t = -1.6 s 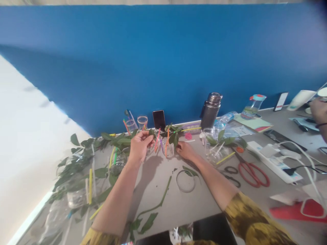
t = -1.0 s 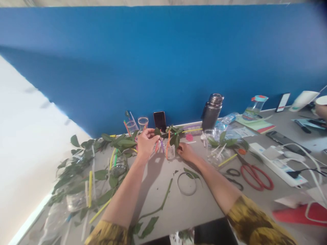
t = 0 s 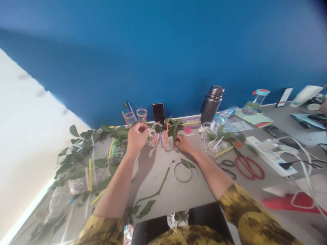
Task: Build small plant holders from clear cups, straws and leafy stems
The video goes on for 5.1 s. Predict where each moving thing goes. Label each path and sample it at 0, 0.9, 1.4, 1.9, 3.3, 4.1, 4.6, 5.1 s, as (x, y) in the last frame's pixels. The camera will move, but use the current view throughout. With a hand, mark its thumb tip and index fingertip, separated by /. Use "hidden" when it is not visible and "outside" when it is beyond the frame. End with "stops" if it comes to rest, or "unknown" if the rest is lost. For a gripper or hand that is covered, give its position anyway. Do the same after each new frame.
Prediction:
broad-leaved green sprig: (111, 171) (111, 171) (111, 171) (122, 167) (157, 119) (160, 121) (163, 121) (165, 123)
long bent green stem: (158, 193) (158, 193) (161, 186) (176, 180) stops
left hand: (151, 131)/(150, 129) (178, 165)/(177, 168) (146, 189)/(147, 192) (122, 169)/(122, 172) (162, 125)/(156, 123) (162, 127)/(161, 125) (161, 127)/(162, 124) (161, 130)/(164, 128)

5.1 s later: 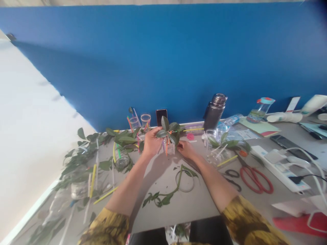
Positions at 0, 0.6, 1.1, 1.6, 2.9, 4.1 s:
pink flower: (191, 137) (191, 137) (191, 137) (190, 136) (170, 120) (160, 127)
left hand: (164, 136)/(167, 134) (151, 137)/(150, 133) (160, 156)/(162, 146) (162, 157)/(164, 150) (157, 125)/(158, 131) (155, 128)/(161, 129)
right hand: (179, 148)/(176, 148) (179, 148)/(176, 148) (180, 143)/(178, 144) (193, 137)/(194, 134) (175, 121)/(172, 118) (166, 126)/(162, 127)

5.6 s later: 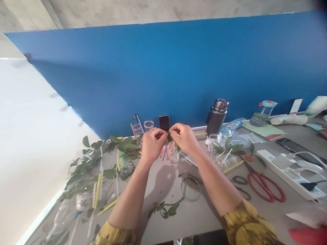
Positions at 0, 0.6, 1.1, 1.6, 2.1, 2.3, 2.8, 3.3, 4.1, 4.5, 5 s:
left hand: (166, 135)/(168, 138) (166, 134)/(167, 137) (164, 132)/(167, 136) (165, 133)/(167, 132) (163, 133)/(165, 135) (162, 131)/(164, 133) (158, 127)/(159, 126) (160, 127)/(161, 127) (163, 127)/(163, 127) (164, 128)/(164, 127) (164, 128)/(166, 130)

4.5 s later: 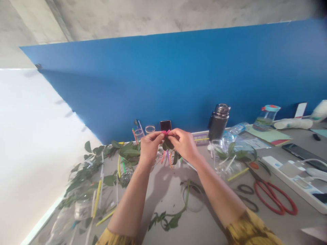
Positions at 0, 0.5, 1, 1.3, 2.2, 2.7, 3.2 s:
left hand: (165, 134)/(166, 132) (166, 134)/(167, 135) (170, 139)/(171, 135) (169, 140)/(171, 136) (169, 139)/(165, 133) (168, 139)/(168, 134) (167, 138)/(167, 131)
right hand: (170, 137)/(167, 137) (170, 138)/(168, 137) (172, 137)/(170, 135) (173, 138)/(168, 129) (171, 136)/(169, 138) stops

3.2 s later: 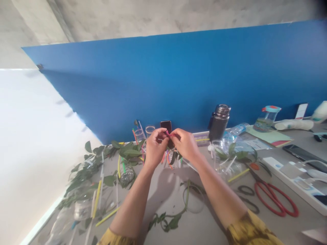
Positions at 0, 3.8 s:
right hand: (172, 136)/(170, 138) (191, 156)/(188, 153)

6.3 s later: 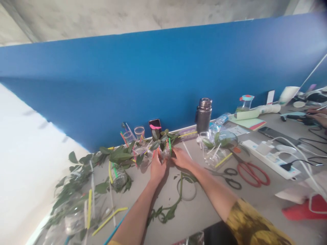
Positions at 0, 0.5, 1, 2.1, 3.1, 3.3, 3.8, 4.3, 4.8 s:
pink flower: (155, 127) (155, 127) (153, 133) stops
ribbed clear plastic cup: (120, 180) (120, 180) (120, 180) (120, 180) (130, 171) (143, 181) (158, 182) (157, 174) (168, 174)
joined yellow and green straws: (112, 171) (112, 171) (112, 171) hidden (116, 163) (140, 170) (157, 168) (109, 171) (109, 189)
left hand: (166, 157)/(161, 147) (162, 163)/(159, 152) (141, 160)/(138, 157) (110, 166)/(111, 157) (116, 162)/(113, 155) (141, 170)/(139, 168) (160, 172)/(159, 173) (124, 169)/(119, 167) (163, 168)/(162, 166)
right hand: (172, 158)/(169, 151) (175, 158)/(170, 150) (179, 156)/(175, 152) (178, 155)/(175, 153) (178, 155)/(176, 155) (178, 150)/(181, 157) (160, 182)/(166, 180) (166, 176)/(168, 174) (177, 173)/(175, 169)

